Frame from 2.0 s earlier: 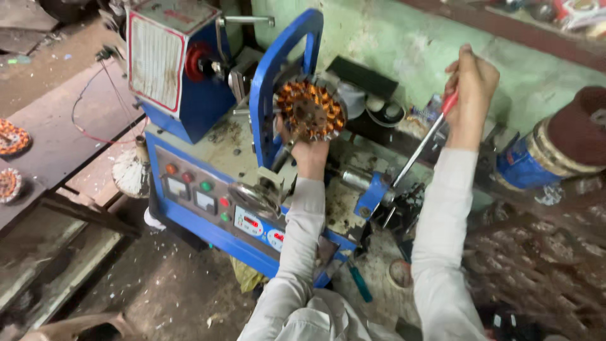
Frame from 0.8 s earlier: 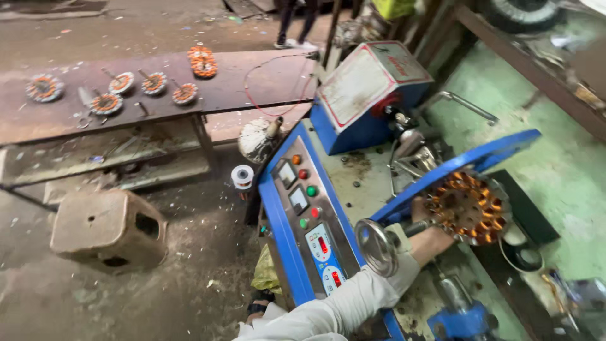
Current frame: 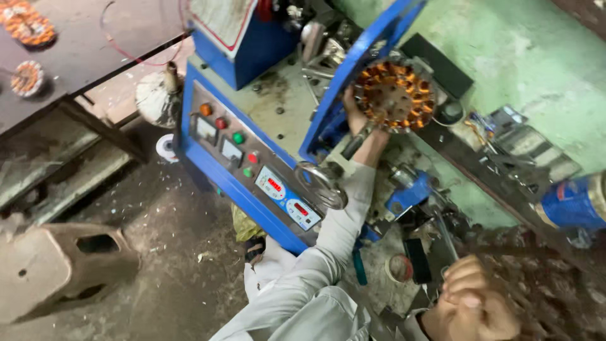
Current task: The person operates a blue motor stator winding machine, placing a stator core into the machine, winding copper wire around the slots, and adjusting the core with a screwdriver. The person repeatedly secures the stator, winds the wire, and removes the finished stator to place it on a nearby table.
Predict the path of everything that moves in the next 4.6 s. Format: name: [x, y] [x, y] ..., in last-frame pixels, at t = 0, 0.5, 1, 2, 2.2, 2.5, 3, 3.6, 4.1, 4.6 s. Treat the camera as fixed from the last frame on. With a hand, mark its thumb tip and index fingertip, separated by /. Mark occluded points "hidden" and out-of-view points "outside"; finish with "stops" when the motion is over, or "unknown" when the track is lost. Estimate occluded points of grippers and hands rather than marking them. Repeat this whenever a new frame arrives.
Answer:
copper-wound stator core: [395, 93] [393, 104] [392, 108] [391, 103] [390, 101] [390, 101] [391, 100] [393, 95] stops
steel lever with red grip: [453, 256] [448, 264] [455, 260] [508, 206] [509, 203] [508, 183] [493, 167] [504, 159] stops
left hand: [348, 92]/[365, 78] [348, 88]/[358, 80] [347, 89]/[360, 81] [353, 102]/[359, 93] [352, 101]/[359, 91] [353, 99]/[362, 87] [352, 98]/[365, 88] [355, 94]/[368, 80] [352, 92]/[366, 83] [352, 96]/[363, 87]
right hand: [471, 298]/[455, 300] [452, 301]/[448, 302] [477, 292]/[466, 291] outside/[574, 196] outside/[573, 192] outside/[583, 154] [554, 103]/[550, 113] [398, 84]/[395, 66] [386, 74]/[380, 63] [379, 63]/[385, 43]

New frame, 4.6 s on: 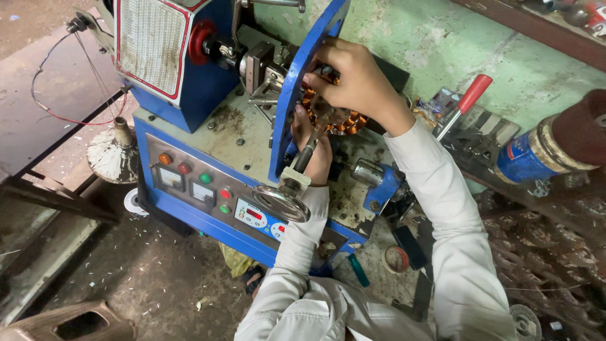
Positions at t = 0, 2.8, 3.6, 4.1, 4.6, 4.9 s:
left hand: [296, 111]/[305, 99] [239, 239]/[234, 220] [351, 188]/[357, 177] [355, 193]/[360, 184] [354, 197]/[359, 186] [355, 201]/[360, 187]

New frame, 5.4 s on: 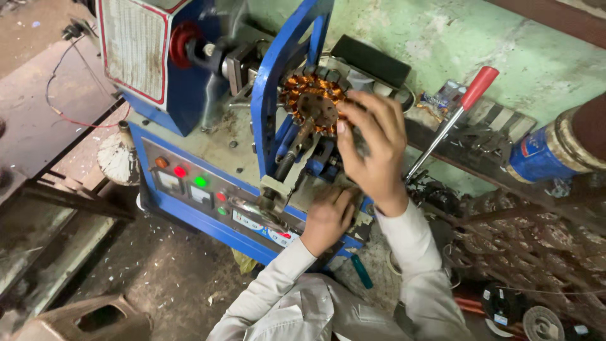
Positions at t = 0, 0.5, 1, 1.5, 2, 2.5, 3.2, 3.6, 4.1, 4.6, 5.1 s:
left hand: [353, 205]/[353, 193] [357, 215]/[354, 197] [357, 213]/[354, 202] [354, 209]/[352, 195] [358, 214]/[357, 200] [359, 210]/[357, 198] [358, 214]/[355, 202] [359, 214]/[356, 200] [358, 210]/[356, 195] [358, 210]/[355, 193] [353, 222]/[356, 212]
right hand: [344, 122]/[344, 104] [338, 145]/[360, 111] [340, 154]/[360, 108] [341, 133]/[354, 90] [334, 133]/[348, 87] [337, 115]/[337, 79] [327, 113]/[329, 77] [340, 157]/[363, 120] [335, 168]/[363, 126] [328, 170]/[364, 126] [344, 262]/[345, 251]

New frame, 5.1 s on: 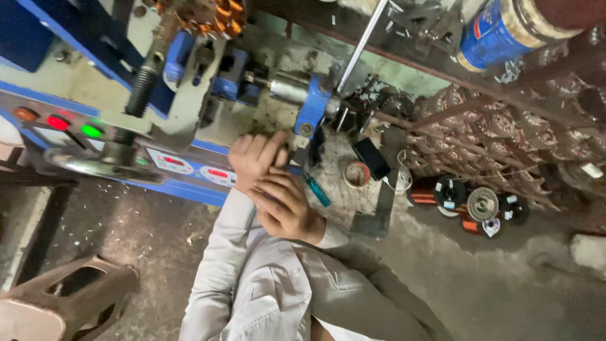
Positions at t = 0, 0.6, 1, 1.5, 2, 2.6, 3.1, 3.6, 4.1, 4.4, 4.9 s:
teal-handled screwdriver: [314, 187] [315, 187] [316, 188] [341, 177] [343, 183] [347, 173] [348, 171] [345, 180] [344, 178] [330, 179] [355, 156]
left hand: [278, 148]/[280, 137] [279, 145]/[283, 136] [277, 147]/[281, 137] [277, 146]/[280, 136] [284, 157]/[285, 148] [309, 152]/[304, 144] [276, 151]/[276, 143] [277, 148]/[280, 139] [277, 148]/[279, 141] [277, 150]/[281, 142] [315, 175]/[316, 173]
right hand: [261, 196]/[255, 184] [314, 198]/[324, 185] [316, 192]/[323, 188] [339, 174]/[343, 174] [337, 180]/[342, 181] [342, 182]/[345, 183] [339, 173]/[341, 176] [337, 189]/[337, 186] [339, 192]/[336, 196] [331, 192]/[330, 196] [345, 173]/[344, 171]

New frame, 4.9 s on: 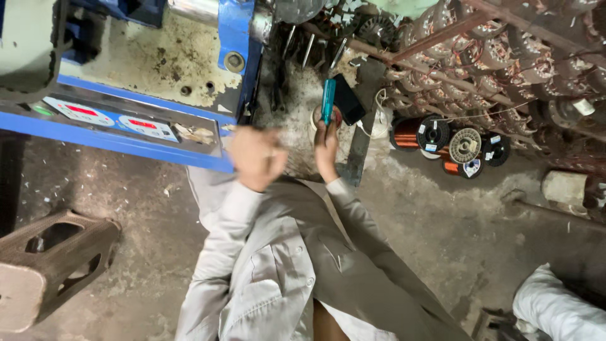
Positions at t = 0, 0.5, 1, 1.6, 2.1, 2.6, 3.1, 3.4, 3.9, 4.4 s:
teal-handled screwdriver: [328, 107] [302, 122] [306, 118] [287, 133] [298, 121] [296, 120] [291, 124] stops
left hand: [262, 131]/[262, 127] [282, 111]/[269, 101] [276, 118]/[268, 110] [267, 166]/[268, 161] [270, 166]/[270, 162] [264, 172]/[264, 163] [165, 143]/[163, 134] outside unknown
right hand: [317, 127]/[317, 124] [302, 141]/[301, 145] [305, 136]/[300, 144] [296, 144]/[292, 153] [304, 137]/[297, 145] [300, 134]/[298, 142] [299, 144]/[300, 138] [301, 130]/[302, 126] [311, 127]/[312, 125] outside

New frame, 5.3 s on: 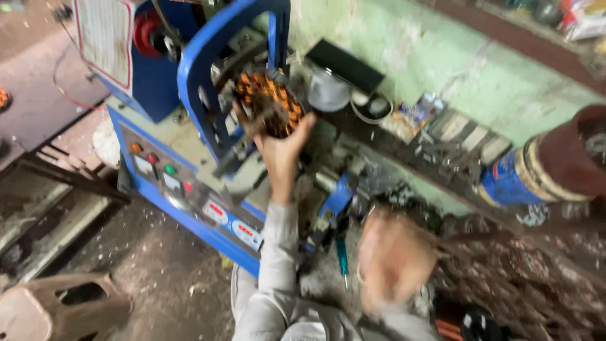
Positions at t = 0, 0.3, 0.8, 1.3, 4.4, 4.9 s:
copper-wound stator core: [269, 104] [273, 109] [274, 106] [272, 107] [276, 118] [276, 118]
steel lever with red grip: [383, 237] [351, 264] [338, 245] [340, 222] [411, 137] [411, 137]
left hand: [314, 114]/[236, 97] [315, 125]/[240, 93] [315, 137]/[237, 89] [310, 138]/[247, 90] [298, 187]/[303, 177] [301, 181]/[305, 173]
right hand: [385, 207]/[388, 222] [311, 306]/[326, 306] [343, 263]/[348, 271] [393, 188]/[390, 213] unknown

